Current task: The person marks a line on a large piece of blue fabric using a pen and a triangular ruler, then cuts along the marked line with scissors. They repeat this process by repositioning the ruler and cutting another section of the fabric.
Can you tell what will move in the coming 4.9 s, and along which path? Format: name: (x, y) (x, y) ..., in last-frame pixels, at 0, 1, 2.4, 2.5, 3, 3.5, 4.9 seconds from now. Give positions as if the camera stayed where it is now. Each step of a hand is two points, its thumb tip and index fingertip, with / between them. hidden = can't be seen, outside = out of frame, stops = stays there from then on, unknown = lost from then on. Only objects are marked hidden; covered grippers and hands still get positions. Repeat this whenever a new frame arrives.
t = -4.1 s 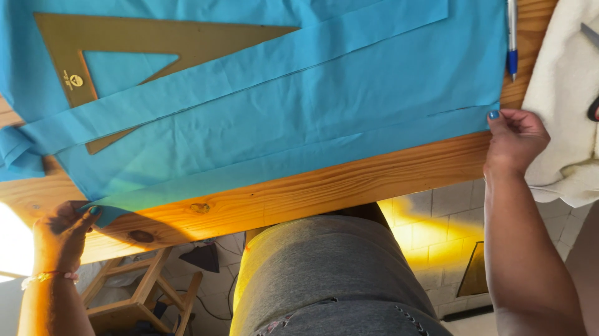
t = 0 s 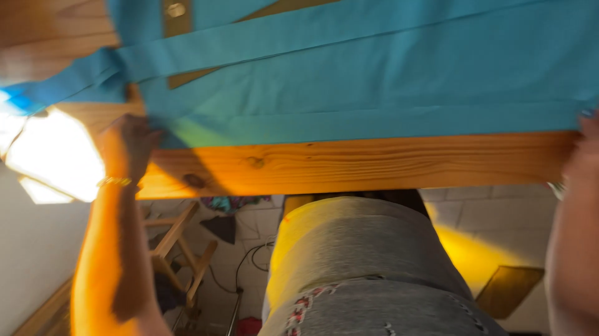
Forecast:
orange transparent triangular ruler: (201, 37) (201, 37) outside outside outside (270, 7) (378, 145)
large blue fabric: (365, 65) (341, 71) (354, 71) stops
left hand: (163, 135)/(149, 125) (158, 137)/(145, 135) (178, 11)/(145, 2) (189, 7)/outside outside outside (350, 142)/(336, 112)
right hand: (590, 127)/(597, 109) (583, 116)/(596, 115) (299, 3)/outside (298, 2)/outside outside (424, 12)/outside (518, 116)/(526, 110)

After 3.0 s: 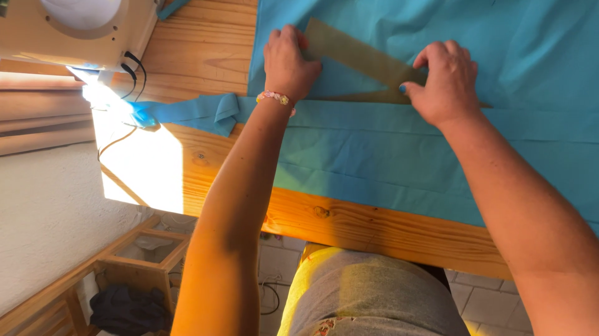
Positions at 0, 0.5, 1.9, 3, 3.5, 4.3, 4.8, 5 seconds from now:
orange transparent triangular ruler: (356, 65) (406, 109) (431, 222) (432, 220) (432, 220) (441, 223) (448, 222) (444, 224)
left hand: (305, 63)/(301, 47) (348, 108)/(335, 95) (419, 217)/(418, 190) (414, 216)/(412, 190) (421, 215)/(412, 190) (417, 218)/(409, 194) (416, 218)/(409, 195) (417, 218)/(415, 197)
right hand: (404, 87)/(420, 67) (533, 144)/(575, 127) (571, 230)/(582, 227) (583, 224)/(579, 224) (586, 224)/(576, 225) (562, 238)/(558, 232) unknown

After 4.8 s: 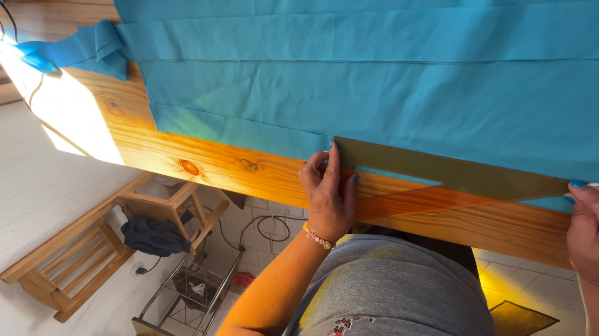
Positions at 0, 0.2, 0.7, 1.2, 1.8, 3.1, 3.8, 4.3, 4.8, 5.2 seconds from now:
orange transparent triangular ruler: (412, 176) (413, 177) (411, 178) (412, 178) (412, 176) (426, 178) (421, 168) (421, 172) stops
blue and silver pen: outside outside outside outside outside (593, 133) (460, 154) (538, 180) (555, 175) (597, 183)
left hand: (349, 176)/(335, 148) (349, 176)/(344, 151) (353, 180)/(359, 158) (387, 209)/(406, 172) (406, 224)/(421, 172) (405, 223)/(437, 179) (413, 186)/(436, 170) (403, 193)/(442, 173) (417, 209)/(442, 174) (405, 218)/(444, 174)

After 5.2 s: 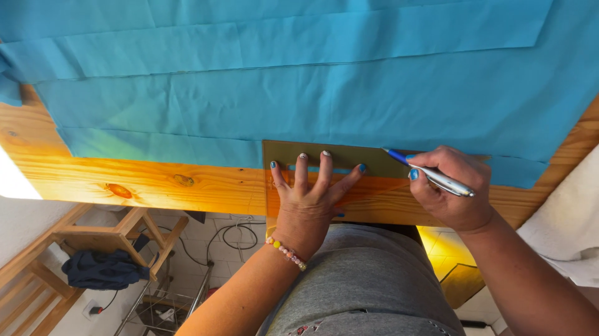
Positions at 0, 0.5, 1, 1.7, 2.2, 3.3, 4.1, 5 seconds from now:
orange transparent triangular ruler: (341, 168) (339, 170) (338, 169) (341, 170) (341, 170) (341, 170) (340, 169) (324, 165)
blue and silver pen: (430, 173) (509, 180) (547, 183) (465, 169) (431, 166) (393, 176) (315, 176) (203, 173)
left hand: (339, 212)/(360, 168) (339, 213)/(361, 168) (339, 214)/(363, 170) (340, 212)/(359, 170) (341, 209)/(356, 169) (327, 190)/(352, 168) (332, 188)/(351, 168) (323, 183)/(334, 165)
right hand: (416, 169)/(413, 162) (475, 172)/(471, 167) (506, 174)/(504, 171) (456, 161)/(451, 156) (438, 157)/(435, 154) (420, 164)/(420, 159) (373, 167)/(375, 157) (309, 162)/(314, 154)

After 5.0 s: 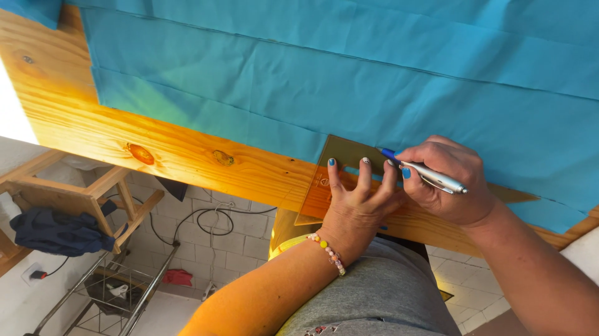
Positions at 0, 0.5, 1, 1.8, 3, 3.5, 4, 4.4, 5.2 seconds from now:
orange transparent triangular ruler: (393, 173) (405, 178) (403, 178) (375, 172) (290, 149) stops
blue and silver pen: (422, 171) (462, 186) (454, 188) (430, 185) (421, 178) stops
left hand: (386, 191)/(406, 175) (389, 190)/(418, 181) (391, 192)/(419, 183) (366, 191)/(389, 177) (286, 191)/(305, 152) (287, 187)/(302, 152) (286, 195)/(300, 153) stops
right hand: (406, 170)/(401, 161) (434, 194)/(439, 182) (425, 190)/(433, 184) (403, 186)/(409, 180) (409, 166)/(401, 172) (411, 165)/(398, 169) stops

